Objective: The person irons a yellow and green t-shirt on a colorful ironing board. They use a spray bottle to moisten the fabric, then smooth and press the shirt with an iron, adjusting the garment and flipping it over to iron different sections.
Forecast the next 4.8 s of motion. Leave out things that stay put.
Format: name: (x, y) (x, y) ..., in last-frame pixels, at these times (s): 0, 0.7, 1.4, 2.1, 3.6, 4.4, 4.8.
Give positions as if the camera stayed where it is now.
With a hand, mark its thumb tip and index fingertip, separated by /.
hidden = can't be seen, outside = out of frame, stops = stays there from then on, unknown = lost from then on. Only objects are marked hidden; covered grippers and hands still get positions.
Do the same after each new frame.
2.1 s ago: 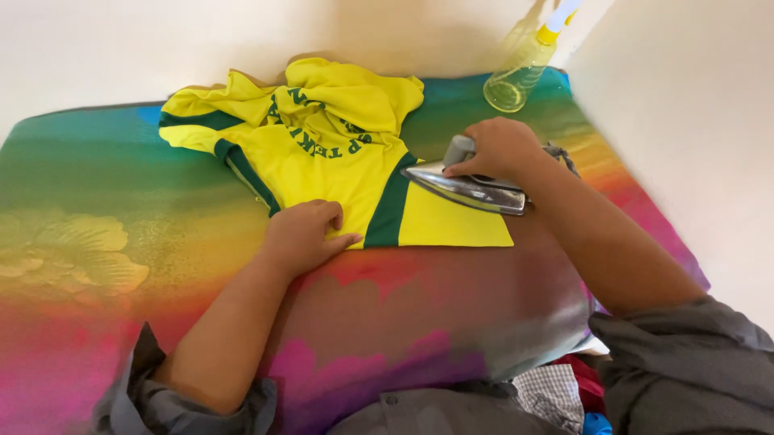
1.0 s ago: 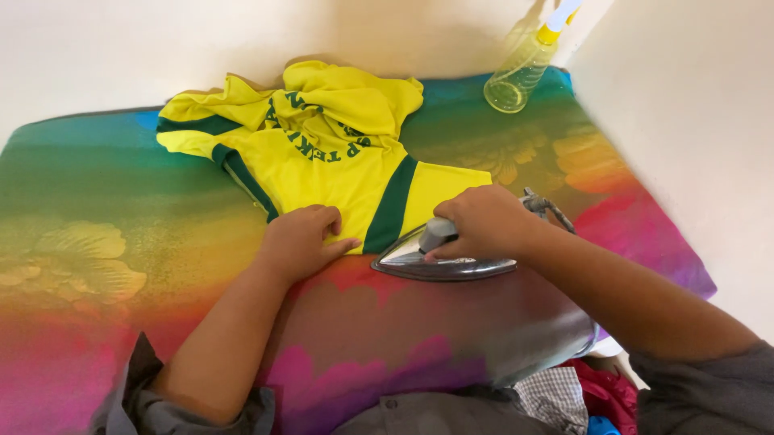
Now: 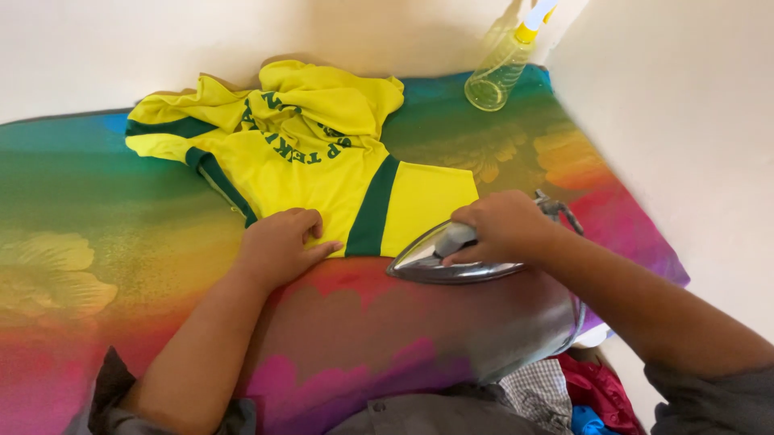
yellow and green t-shirt: (302, 155) (302, 155) (302, 155) (302, 155) (279, 191) (318, 198) (343, 245)
chrome iron with grey handle: (462, 256) (467, 195) (491, 177) (577, 117) (593, 116) stops
left hand: (335, 241)/(316, 238) (358, 261)/(380, 248) (359, 263)/(379, 248) (365, 264)/(381, 224) (200, 307)/(211, 310) (125, 308)/(145, 292) (106, 340)/(142, 318)
right hand: (453, 262)/(463, 230) (442, 178)/(478, 162) (472, 158)/(504, 145) (577, 92)/(610, 101) (392, 142)/(404, 120) (522, 127)/(529, 139) (526, 213)/(551, 221)

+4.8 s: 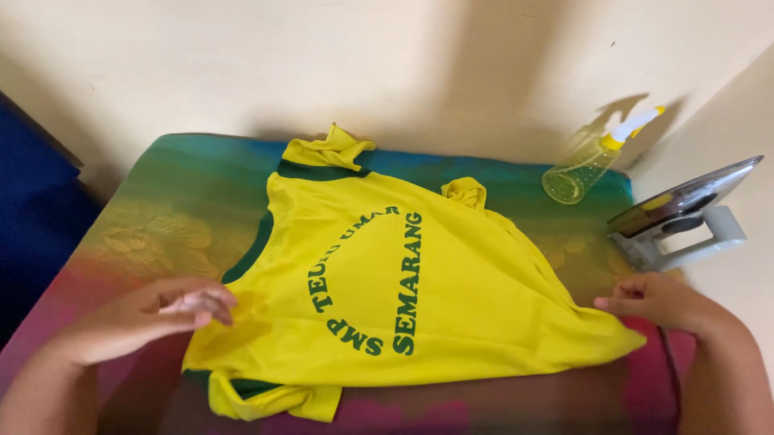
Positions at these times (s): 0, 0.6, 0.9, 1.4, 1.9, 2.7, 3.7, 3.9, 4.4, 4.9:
yellow and green t-shirt: (405, 288) (408, 300) (420, 260) (418, 253) (422, 249) (424, 249) (433, 206) (442, 78) (401, 239) (406, 299)
left hand: (209, 314)/(235, 304) (302, 178)/(281, 169) (285, 139)/(277, 136) (309, 153)/(293, 144) (293, 199)/(289, 162) (249, 264)/(261, 258) (254, 132)/(264, 135) outside (191, 294)/(203, 285) (161, 341)/(167, 311)
right hand: (602, 304)/(631, 320) (473, 223)/(458, 209) (526, 156)/(524, 152) (503, 193)/(501, 184) (532, 234)/(538, 219) (649, 271)/(648, 272) (637, 160)/(636, 146) outside/(769, 52) (639, 290)/(633, 281) (649, 306)/(646, 306)

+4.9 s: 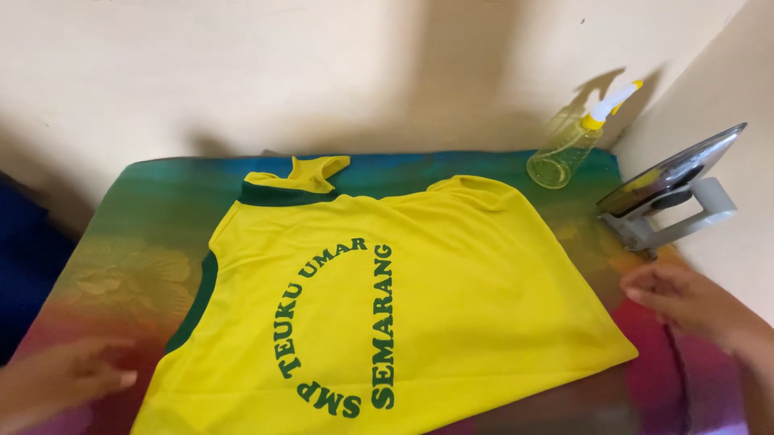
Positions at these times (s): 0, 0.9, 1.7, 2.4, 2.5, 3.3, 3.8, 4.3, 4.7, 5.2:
yellow and green t-shirt: (385, 308) (374, 284) (368, 278) (373, 271) (371, 270) (330, 217) (326, 238) (329, 244) stops
left hand: (125, 385)/(131, 350) (210, 154)/(208, 158) (221, 178)/(201, 195) (223, 170)/(214, 153) (280, 158)/(275, 146) (494, 108)/(494, 109) (491, 113)/(484, 111) (485, 114)/(480, 116) (483, 134)/(482, 130) (491, 160)/(492, 125)
right hand: (631, 293)/(628, 293) (527, 133)/(524, 131) (501, 189)/(506, 156) (527, 127)/(531, 126) (516, 130)/(522, 128) (552, 270)/(554, 269) (588, 293)/(594, 289) (611, 344)/(604, 325) (620, 348)/(605, 314) (601, 343)/(598, 302)

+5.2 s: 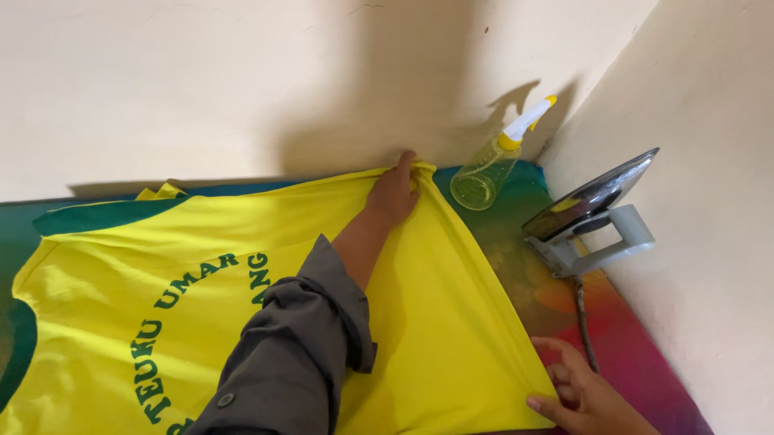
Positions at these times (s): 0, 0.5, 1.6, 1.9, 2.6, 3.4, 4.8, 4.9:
yellow and green t-shirt: (239, 302) (300, 325) (299, 299) (309, 307) (310, 321) (305, 307) (273, 331) (269, 336)
left hand: (414, 193)/(411, 156) (315, 269)/(322, 249) outside outside (53, 298)/(45, 305) (84, 186)/(79, 182) outside outside
right hand: (534, 401)/(529, 349) (545, 419)/(533, 366) (593, 344)/(587, 325) (587, 360)/(581, 339) (432, 235)/(435, 215) (432, 159)/(431, 164) (547, 350)/(543, 336) (554, 345)/(553, 334)

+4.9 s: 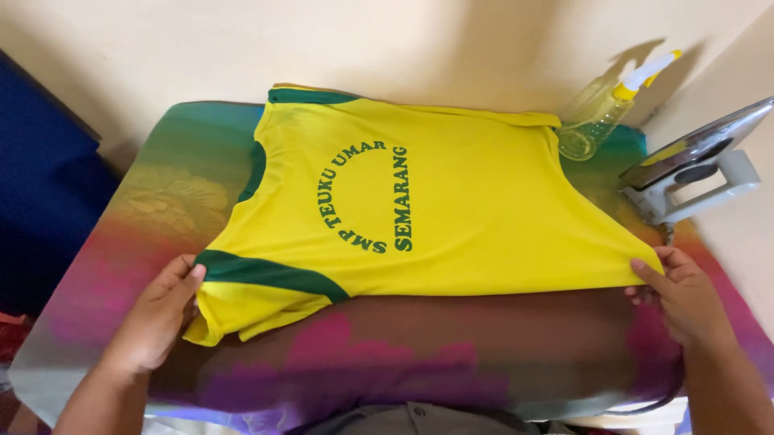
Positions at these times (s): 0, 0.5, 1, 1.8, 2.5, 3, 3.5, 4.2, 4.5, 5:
yellow and green t-shirt: (409, 202) (408, 210) (410, 212) (396, 183) stops
chrome iron with grey handle: (692, 169) (692, 169) (692, 169) (692, 169) (655, 176) (385, 237) (314, 227) (296, 230) (308, 197) (334, 168)
left hand: (200, 270)/(219, 269) (212, 321)/(196, 285) (364, 321)/(368, 296) (271, 260)/(269, 213) (251, 203)/(237, 215) (240, 192)/(226, 184) (234, 194)/(231, 194) (227, 196)/(228, 200) (223, 193)/(225, 197) (232, 195)/(229, 183)
right hand: (642, 261)/(642, 255) (625, 296)/(625, 288) (637, 300)/(641, 302) (664, 279)/(675, 281) (644, 145)/(642, 162) (377, 234)/(395, 212) (296, 220)/(315, 199) (274, 221)/(299, 200) (289, 187)/(311, 166) (314, 151)/(342, 135)

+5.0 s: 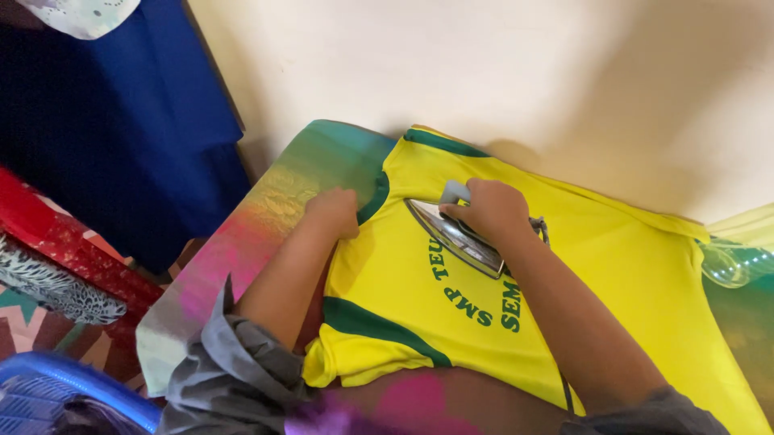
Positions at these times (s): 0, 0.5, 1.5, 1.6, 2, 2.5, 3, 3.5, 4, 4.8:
chrome iron with grey handle: (457, 230) (452, 212) (466, 262) (479, 289) (513, 268) (547, 316) (564, 370) (629, 401) (723, 421) (734, 397)
left hand: (349, 228)/(347, 214) (371, 219)/(383, 195) (369, 221)/(379, 199) (370, 221)/(379, 199) (374, 220)/(382, 199) (375, 222)/(384, 198) (375, 226)/(385, 201) (368, 224)/(376, 200) (365, 218)/(374, 193) (366, 218)/(373, 193)
right hand: (444, 211)/(472, 199) (436, 194)/(464, 182) (451, 251)/(468, 232) (469, 280)/(485, 260) (501, 251)/(523, 241) (541, 306)/(568, 290) (561, 368)/(581, 339) (626, 411)/(659, 389) outside/(753, 411) (726, 389)/(767, 376)

